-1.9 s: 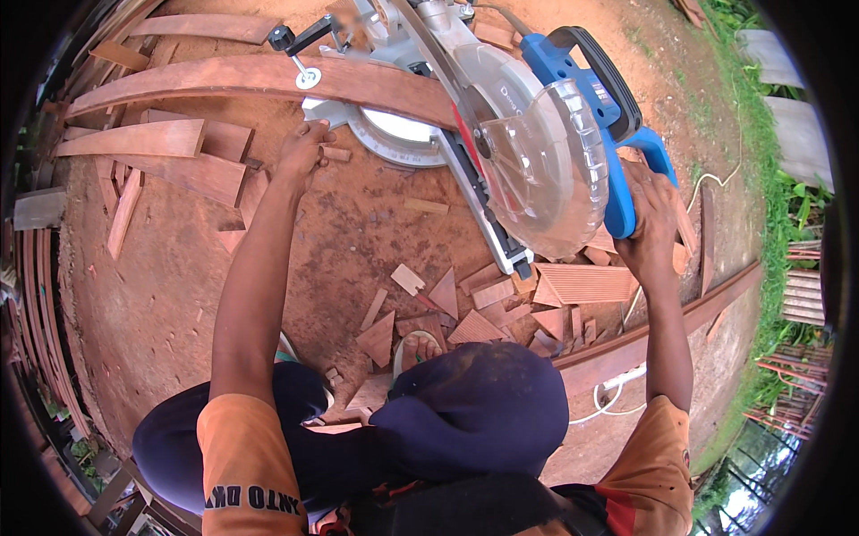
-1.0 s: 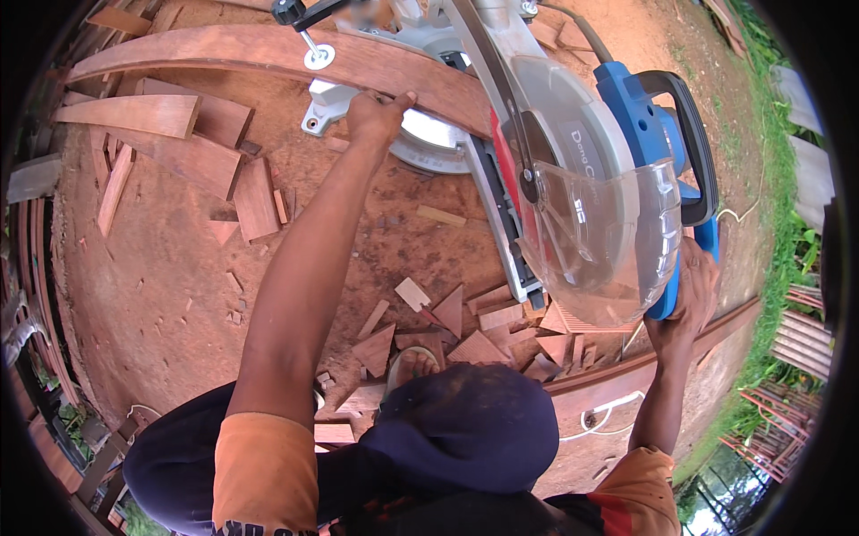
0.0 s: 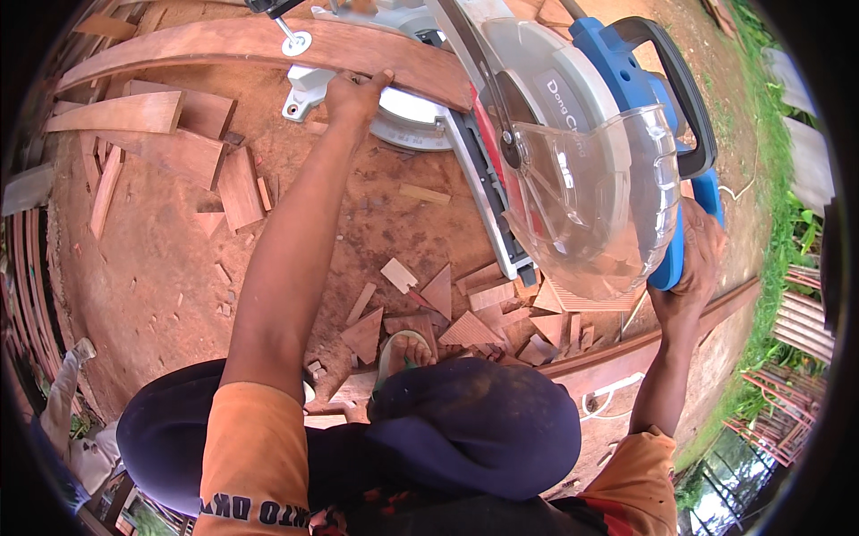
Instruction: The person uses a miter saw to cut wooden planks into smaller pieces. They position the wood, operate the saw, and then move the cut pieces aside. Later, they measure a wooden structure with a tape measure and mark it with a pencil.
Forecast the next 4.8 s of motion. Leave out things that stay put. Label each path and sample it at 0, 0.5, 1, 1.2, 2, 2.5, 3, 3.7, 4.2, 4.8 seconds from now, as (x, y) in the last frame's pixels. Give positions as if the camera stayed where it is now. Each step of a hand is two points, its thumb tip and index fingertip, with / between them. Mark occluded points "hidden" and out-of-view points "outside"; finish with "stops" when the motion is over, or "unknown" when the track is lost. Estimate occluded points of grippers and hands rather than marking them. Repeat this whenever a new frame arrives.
blue and silver miter saw: (584, 141) (572, 138) (577, 142) (579, 143) (568, 164) (573, 164) (573, 160) (563, 139) (551, 118) (536, 87)
long tapered wooden plank: (255, 40) (255, 39) (253, 41) (255, 40) (227, 38) stops
left hand: (389, 73)/(372, 77) (390, 74)/(374, 78) (391, 75)/(374, 86) (391, 74)/(375, 85) (286, 64)/(277, 48) stops
right hand: (652, 245)/(669, 198) (636, 239)/(654, 188) (635, 244)/(657, 197) (637, 244)/(657, 196) (634, 275)/(643, 235) (634, 272)/(641, 246) (634, 269)/(642, 249) (636, 246)/(641, 227) (633, 224)/(635, 205) (627, 195)/(630, 171)

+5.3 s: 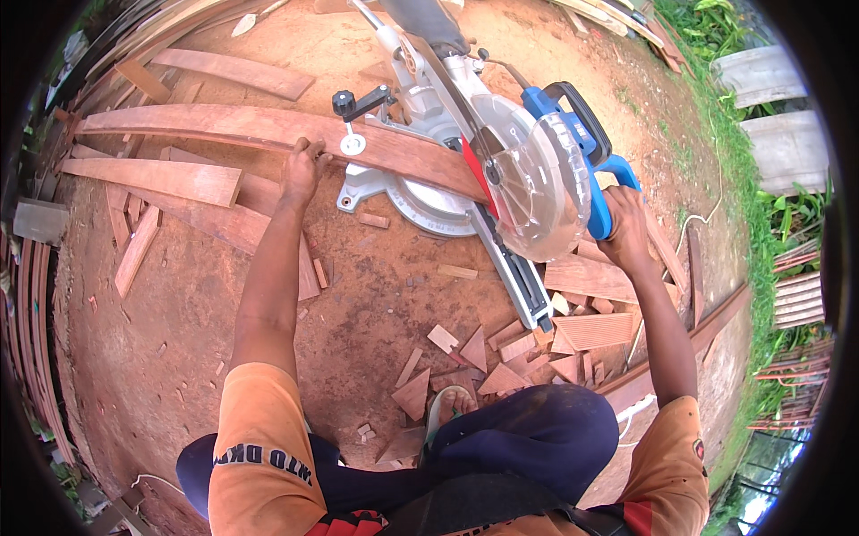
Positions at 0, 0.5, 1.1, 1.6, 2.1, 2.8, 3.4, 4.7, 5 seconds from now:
blue and silver miter saw: (523, 161) (521, 157) (520, 155) (532, 171) (568, 193) (575, 136) (611, 192) (629, 183) (629, 183)
long tapered wooden plank: (277, 126) (276, 126) (274, 126) (276, 127) (280, 128) (275, 124) (259, 137) (371, 128) (371, 128)
left hand: (328, 156)/(322, 144) (327, 156)/(322, 144) (327, 155)/(321, 143) (328, 156)/(322, 144) (331, 157)/(326, 145) (314, 151)/(307, 136) (301, 172)/(300, 157) (152, 61)/(159, 57) (121, 113)/(132, 103)
right hand: (600, 222)/(598, 207) (594, 217)/(594, 201) (592, 214)/(594, 201) (605, 234)/(601, 199) (643, 249)/(641, 208) (675, 158)/(670, 111) (668, 271)/(679, 234) (589, 310)/(594, 306) (578, 265)/(580, 260)

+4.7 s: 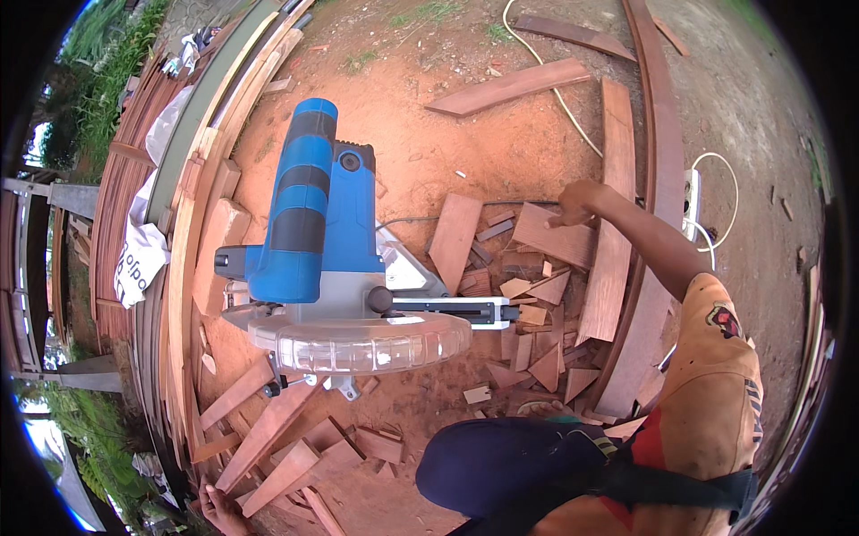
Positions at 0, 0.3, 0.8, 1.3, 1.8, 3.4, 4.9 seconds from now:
medium wooden plank offcut: (613, 214) (613, 214) (613, 214) (537, 153) (533, 166) (533, 166) hidden
long wide reddish board: (667, 188) (667, 188) (667, 188) (667, 188) (583, 178) (675, 243) (733, 255)
left hand: (209, 482)/(208, 473) (227, 501)/(225, 492) (205, 523)/(203, 515) (160, 420)/(156, 404) (207, 456)/(190, 401) (267, 523)/(257, 464) (253, 460)/(260, 442)
right hand: (543, 222)/(547, 204) (500, 199)/(499, 191) (453, 148)/(461, 150) (467, 278)/(456, 247) (522, 339)/(490, 329) (624, 423)/(601, 421) (714, 371)/(703, 369)

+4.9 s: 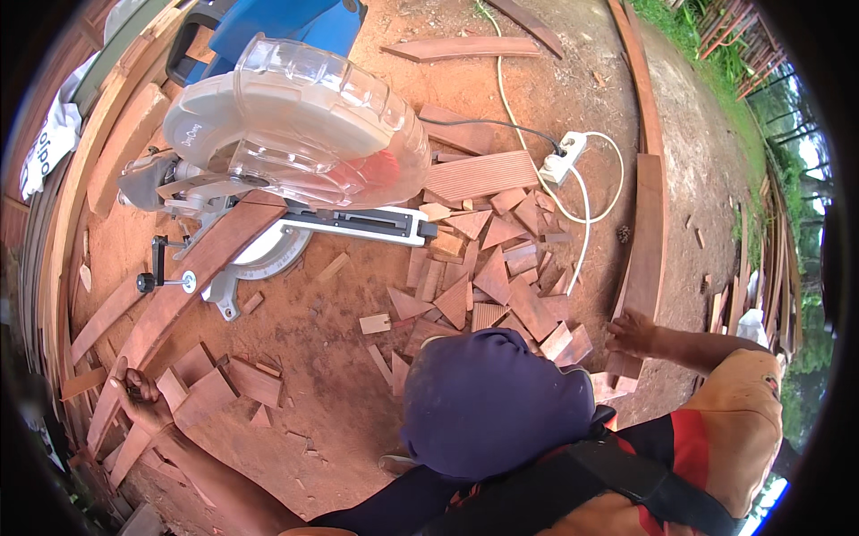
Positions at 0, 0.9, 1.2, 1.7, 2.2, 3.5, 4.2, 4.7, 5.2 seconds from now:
blue and silver miter saw: (289, 114) (306, 145) (363, 157) (338, 155) (328, 150) (254, 151) (215, 154) (142, 146) (142, 146)
long wide reddish board: (646, 255) (650, 229) (650, 229) (650, 229) (650, 229) (650, 229) (650, 229) hidden hidden
left hand: (114, 379)/(124, 356) (226, 411)/(219, 398) (221, 452)/(227, 448) (380, 486)/(385, 474) (375, 493)/(380, 482) (380, 497)/(379, 481) (370, 497)/(368, 477) (358, 490)/(357, 472) (242, 440)/(244, 442)
right hand: (621, 348)/(609, 346) (465, 101)/(381, 46) (473, 137)/(435, 118) (444, 129)/(415, 117) (440, 124)/(423, 119) (349, 103)/(331, 98) (294, 85)/(257, 71) (403, 95)/(386, 84) (197, 332)/(184, 315)

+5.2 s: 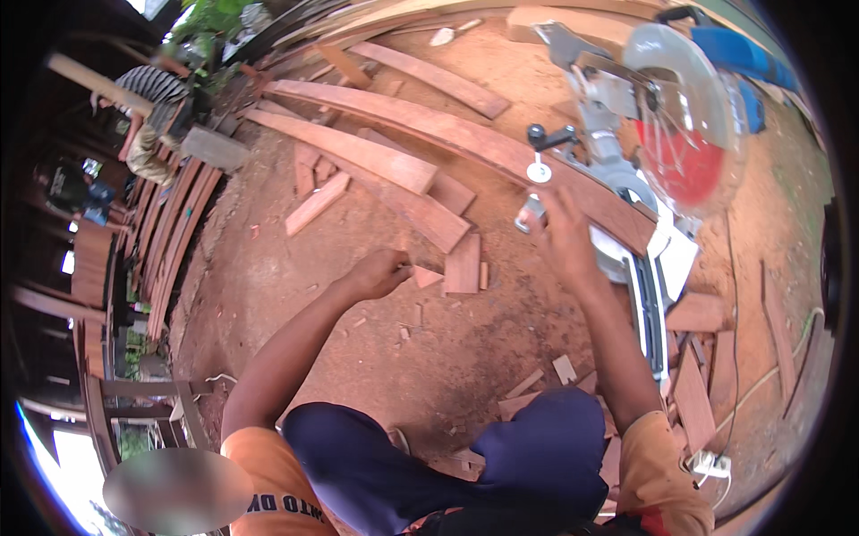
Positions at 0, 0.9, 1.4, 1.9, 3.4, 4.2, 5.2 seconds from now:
long tapered wooden plank: (456, 134) (435, 121) (462, 144) (403, 125) (24, 350) (67, 312) (78, 268)
left hand: (412, 270)/(407, 270) (476, 131)/(481, 132) (511, 157)/(512, 151) (465, 150)/(471, 139) unknown
right hand: (532, 214)/(539, 193) (564, 153)/(558, 138) (523, 281)/(534, 250) (585, 255)/(587, 213) (41, 373)/(57, 388) (188, 205)/(192, 218) (161, 187)/(164, 200)

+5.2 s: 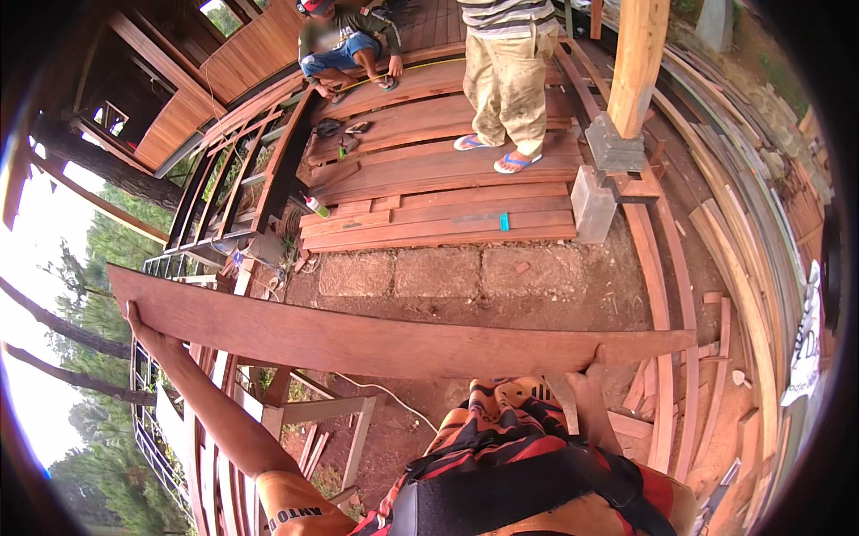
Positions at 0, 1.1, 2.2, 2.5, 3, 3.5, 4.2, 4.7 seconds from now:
long tapered wooden plank: (403, 348) (285, 181) (275, 184) (259, 186) (241, 197) (302, 168) (300, 172) (275, 185)
left hand: (131, 300)/(142, 287) (167, 146)/(167, 156) (133, 172)/(133, 183) (112, 199)/(113, 209) (95, 246)/(99, 254) (138, 200)/(138, 212) (147, 203)/(150, 214) (145, 242)/(152, 248)
right hand: (604, 344)/(582, 337) (355, 202)/(346, 212) (235, 174)/(233, 186) (230, 172)/(228, 183) (243, 173)/(244, 183) (255, 168)/(254, 177) (268, 161)/(268, 171) (292, 158)/(293, 167)

